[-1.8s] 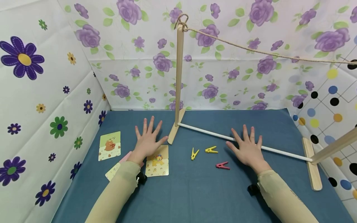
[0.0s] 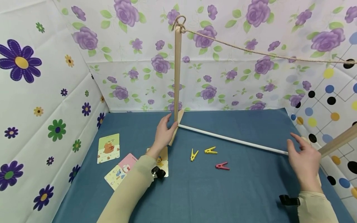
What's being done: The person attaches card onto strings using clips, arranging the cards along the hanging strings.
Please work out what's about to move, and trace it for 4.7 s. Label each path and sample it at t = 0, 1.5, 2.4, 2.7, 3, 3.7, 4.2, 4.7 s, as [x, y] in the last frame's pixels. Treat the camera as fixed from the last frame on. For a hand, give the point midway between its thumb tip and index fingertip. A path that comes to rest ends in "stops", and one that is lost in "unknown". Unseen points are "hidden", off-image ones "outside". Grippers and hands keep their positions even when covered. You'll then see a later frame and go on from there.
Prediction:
wooden rack with string: [241, 142] [242, 142] [241, 142] [237, 140] [234, 139] [222, 135] [213, 132] [206, 130]
left hand: [172, 117] [177, 108] [175, 110] [172, 111] [169, 112] [157, 113] [148, 115] [141, 115]
right hand: [286, 136] [333, 146] [327, 144] [322, 141] [315, 137] [295, 125] [281, 118] [272, 114]

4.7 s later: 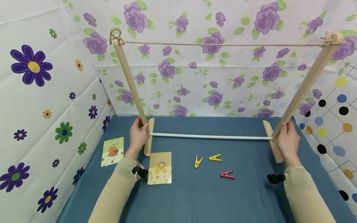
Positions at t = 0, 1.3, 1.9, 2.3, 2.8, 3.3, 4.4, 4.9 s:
left hand: [146, 119] [147, 122] [147, 122] [144, 126] [146, 133] [152, 139] [166, 162] [165, 163]
right hand: [280, 121] [279, 120] [281, 122] [278, 128] [270, 136] [242, 150] [226, 173] [227, 174]

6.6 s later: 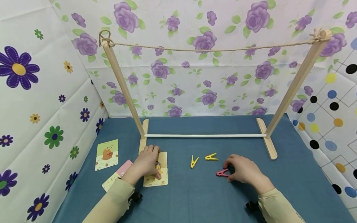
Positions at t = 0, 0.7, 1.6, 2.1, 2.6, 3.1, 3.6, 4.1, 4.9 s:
tan lion card: [157, 168] [160, 166] [162, 162] [164, 162] [166, 159] [170, 153] [170, 150] [171, 148] [169, 138]
red clothespin: [223, 173] [223, 173] [223, 173] [222, 172] [222, 169] [221, 162] [220, 156] [221, 153] [218, 137]
left hand: [159, 163] [165, 160] [158, 149] [156, 147] [157, 145] [159, 144] [161, 147] [162, 146] [159, 137]
right hand: [222, 174] [222, 174] [222, 174] [222, 172] [222, 167] [219, 161] [220, 156] [221, 152] [218, 137]

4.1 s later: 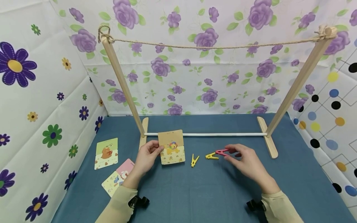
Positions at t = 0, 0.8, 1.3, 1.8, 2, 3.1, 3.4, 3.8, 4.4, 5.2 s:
tan lion card: [171, 147] [170, 137] [168, 132] [167, 126] [166, 122] [165, 108] [165, 101] [162, 95] [159, 85] [159, 76]
red clothespin: [222, 152] [219, 136] [216, 131] [211, 124] [211, 120] [203, 98] [201, 89] [193, 72] [183, 50] [177, 41]
left hand: [162, 145] [160, 136] [157, 131] [156, 125] [155, 122] [154, 108] [154, 102] [151, 95] [148, 85] [147, 76]
right hand: [221, 151] [220, 136] [217, 131] [213, 125] [211, 120] [204, 100] [202, 90] [196, 74] [188, 52] [179, 41]

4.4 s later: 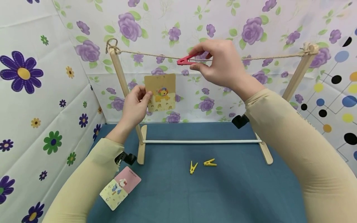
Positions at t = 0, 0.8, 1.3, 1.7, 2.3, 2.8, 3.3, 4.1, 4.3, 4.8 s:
tan lion card: [161, 93] [160, 84] [162, 82] [162, 81] [162, 83] [162, 85] [164, 86] [165, 89] stops
red clothespin: [185, 61] [179, 53] [175, 52] [175, 52] [170, 58] [169, 64] [169, 69] stops
left hand: [150, 92] [149, 84] [150, 81] [151, 81] [151, 82] [151, 84] [153, 85] stops
right hand: [189, 62] [181, 53] [177, 50] [176, 50] [171, 56] [171, 62] [172, 65] [173, 69] [174, 69] [167, 66]

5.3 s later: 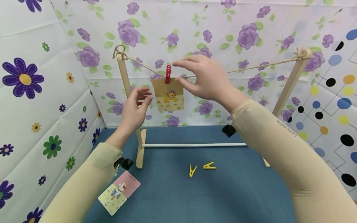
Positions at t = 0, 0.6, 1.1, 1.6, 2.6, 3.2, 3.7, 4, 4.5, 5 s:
left hand: [150, 93] [145, 108] [141, 117] [139, 125] [137, 140] [137, 149] [136, 159] [134, 165] [134, 174] [132, 181]
right hand: [173, 73] [183, 96] [187, 106] [191, 116] [198, 136] [200, 144] [204, 152] [207, 156] [208, 163] [208, 164]

